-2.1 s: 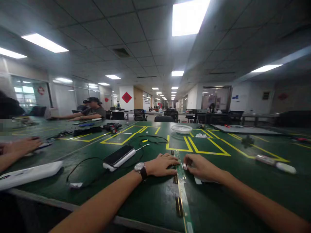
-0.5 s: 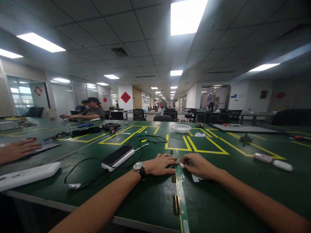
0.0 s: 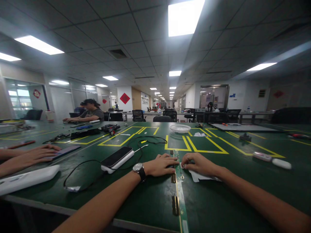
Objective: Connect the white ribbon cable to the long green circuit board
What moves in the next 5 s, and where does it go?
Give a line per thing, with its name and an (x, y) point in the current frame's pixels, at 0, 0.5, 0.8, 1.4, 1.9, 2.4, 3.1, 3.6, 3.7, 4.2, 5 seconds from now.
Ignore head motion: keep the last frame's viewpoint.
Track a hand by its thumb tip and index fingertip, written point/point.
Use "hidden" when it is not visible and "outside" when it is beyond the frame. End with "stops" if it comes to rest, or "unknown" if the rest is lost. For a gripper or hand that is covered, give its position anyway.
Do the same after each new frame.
long green circuit board: (179, 184) (179, 176) (191, 157) (189, 156) (190, 157) (178, 173) (181, 175) (181, 176) (181, 176) (181, 178) (181, 179)
white ribbon cable with blue tip: (202, 177) (208, 173) (208, 173) (211, 179) (211, 179) (211, 179) (212, 181) (210, 182) (210, 182) (207, 180) (205, 176)
left hand: (176, 171)/(181, 163) (170, 155)/(173, 151) (171, 157)/(173, 154) (173, 165)/(174, 162) (173, 164)/(173, 163) (172, 159)/(174, 157) (175, 169)/(178, 163) (175, 168)/(179, 162) (175, 168)/(179, 163) (174, 168)/(183, 164) (173, 168)/(184, 165)
right hand: (184, 165)/(182, 166) (195, 158)/(188, 160) (208, 154)/(207, 158) (195, 159)/(196, 158) (198, 155)/(200, 158) (189, 163)/(184, 160) (198, 164)/(195, 162) (199, 166)/(195, 163) (198, 167)/(193, 162) (191, 166)/(189, 162) (189, 164)/(188, 163)

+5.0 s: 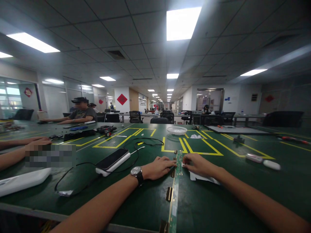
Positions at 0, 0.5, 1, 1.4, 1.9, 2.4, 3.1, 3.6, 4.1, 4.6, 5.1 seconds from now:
long green circuit board: (177, 181) (177, 180) (175, 180) (190, 159) (188, 159) (189, 159) (181, 163) (178, 178) stops
white ribbon cable with blue tip: (200, 178) (201, 177) (201, 176) (207, 174) (210, 179) (210, 179) (210, 179) (210, 179) (210, 180) (206, 179) (195, 178)
left hand: (170, 170)/(180, 167) (170, 170)/(181, 166) (167, 162)/(173, 158) (167, 160)/(172, 157) (167, 163)/(172, 160) (167, 165)/(172, 161) (166, 160)/(169, 157) (171, 172)/(175, 162) (173, 172)/(178, 166) stops
right hand: (185, 166)/(184, 165) (185, 165)/(186, 166) (186, 162)/(178, 162) (205, 156)/(201, 158) (198, 159)/(198, 159) (197, 161)/(197, 159) (191, 160)/(188, 159) (189, 162)/(185, 160) (194, 165)/(192, 161) (189, 167)/(186, 165) (184, 166)/(179, 161)

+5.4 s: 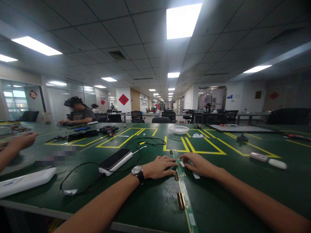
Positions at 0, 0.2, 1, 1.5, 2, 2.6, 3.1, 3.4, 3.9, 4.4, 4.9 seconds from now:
long green circuit board: (181, 179) (182, 179) (181, 180) (181, 179) (189, 159) (189, 158) (190, 158) (190, 158) (187, 159) (183, 181) (184, 181)
white ribbon cable with blue tip: (197, 177) (197, 178) (197, 176) (197, 176) (212, 174) (215, 180) stops
left hand: (176, 173)/(180, 166) (175, 173)/(180, 166) (175, 172)/(181, 165) (172, 162)/(178, 157) (170, 159)/(174, 156) (171, 163)/(175, 160) (172, 164)/(175, 161) (172, 164)/(175, 162) (171, 161)/(175, 160) (172, 168)/(177, 161) (175, 173)/(182, 167)
right hand: (186, 166)/(180, 161) (186, 165)/(181, 160) (185, 165)/(182, 165) (184, 161)/(178, 163) (206, 155)/(201, 157) (196, 154)/(198, 157) (192, 158)/(196, 156) (192, 160)/(196, 155) (192, 157)/(191, 158) (185, 165)/(182, 167) (199, 163)/(198, 162)

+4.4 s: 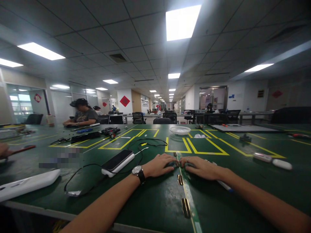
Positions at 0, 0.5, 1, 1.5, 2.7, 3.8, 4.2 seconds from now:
long green circuit board: (185, 183) (186, 182) (186, 182) (186, 183) (185, 184) (193, 160) (192, 160)
white ribbon cable with blue tip: (222, 184) (217, 179) (207, 179) (204, 179) (204, 180) (215, 177) (223, 184)
left hand: (174, 169)/(179, 162) (177, 174)/(184, 168) (177, 174)/(185, 169) (177, 174)/(185, 169) (176, 173)/(185, 168) (173, 162)/(177, 153) (174, 164)/(178, 154)
right hand: (187, 166)/(183, 168) (201, 164)/(200, 163) (192, 168)/(187, 163) (190, 169)/(185, 161) (189, 169)/(183, 163) (208, 156)/(206, 159) (198, 158)/(199, 159)

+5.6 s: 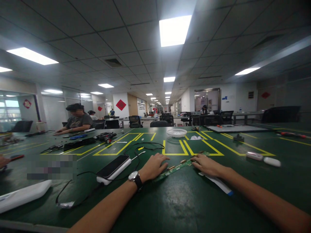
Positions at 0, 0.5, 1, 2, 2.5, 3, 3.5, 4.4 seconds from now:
long green circuit board: (183, 165) (184, 184) (188, 186) (188, 186) (185, 186) (185, 185) (184, 183) (189, 162)
white ribbon cable with blue tip: (218, 183) (218, 183) (216, 181) (206, 183) (201, 182) (201, 183) (201, 182) (216, 185)
left hand: (169, 165)/(171, 161) (173, 174)/(177, 166) (175, 177)/(180, 169) (175, 177)/(180, 171) (174, 176)/(180, 171) (174, 176)/(181, 170) (169, 165)/(174, 160) (170, 164)/(173, 163)
right hand: (192, 162)/(190, 161) (190, 177)/(182, 176) (204, 165)/(204, 162) (188, 173)/(186, 170) (187, 173)/(185, 172) (187, 172)/(185, 174) (186, 169)/(175, 171) (198, 162)/(197, 162)

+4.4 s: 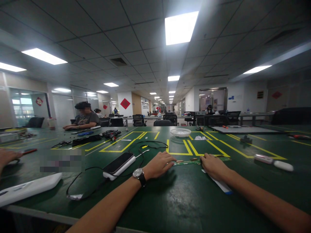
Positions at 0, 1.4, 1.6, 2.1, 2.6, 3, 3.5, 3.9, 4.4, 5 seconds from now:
long green circuit board: (193, 162) (185, 181) (190, 183) (191, 184) (191, 184) (191, 183) (191, 183) (191, 183) stops
white ribbon cable with blue tip: (219, 184) (219, 184) (219, 184) (220, 183) (219, 180) (211, 182) (209, 182) (205, 183) stops
left hand: (174, 163)/(177, 162) (176, 167)/(178, 164) (176, 171)/(180, 165) (180, 178)/(187, 172) (180, 178)/(187, 172) (180, 177)/(187, 172) (180, 177)/(187, 172) (180, 178)/(187, 172) (181, 176)/(188, 173) (177, 168)/(182, 163)
right hand: (203, 163)/(202, 162) (193, 169)/(189, 168) (189, 171)/(186, 174) (204, 166)/(207, 162) (202, 168)/(197, 165) (195, 170)/(190, 166) (194, 171)/(188, 166) (192, 171)/(186, 165) (192, 171)/(187, 168) (191, 166)/(183, 167)

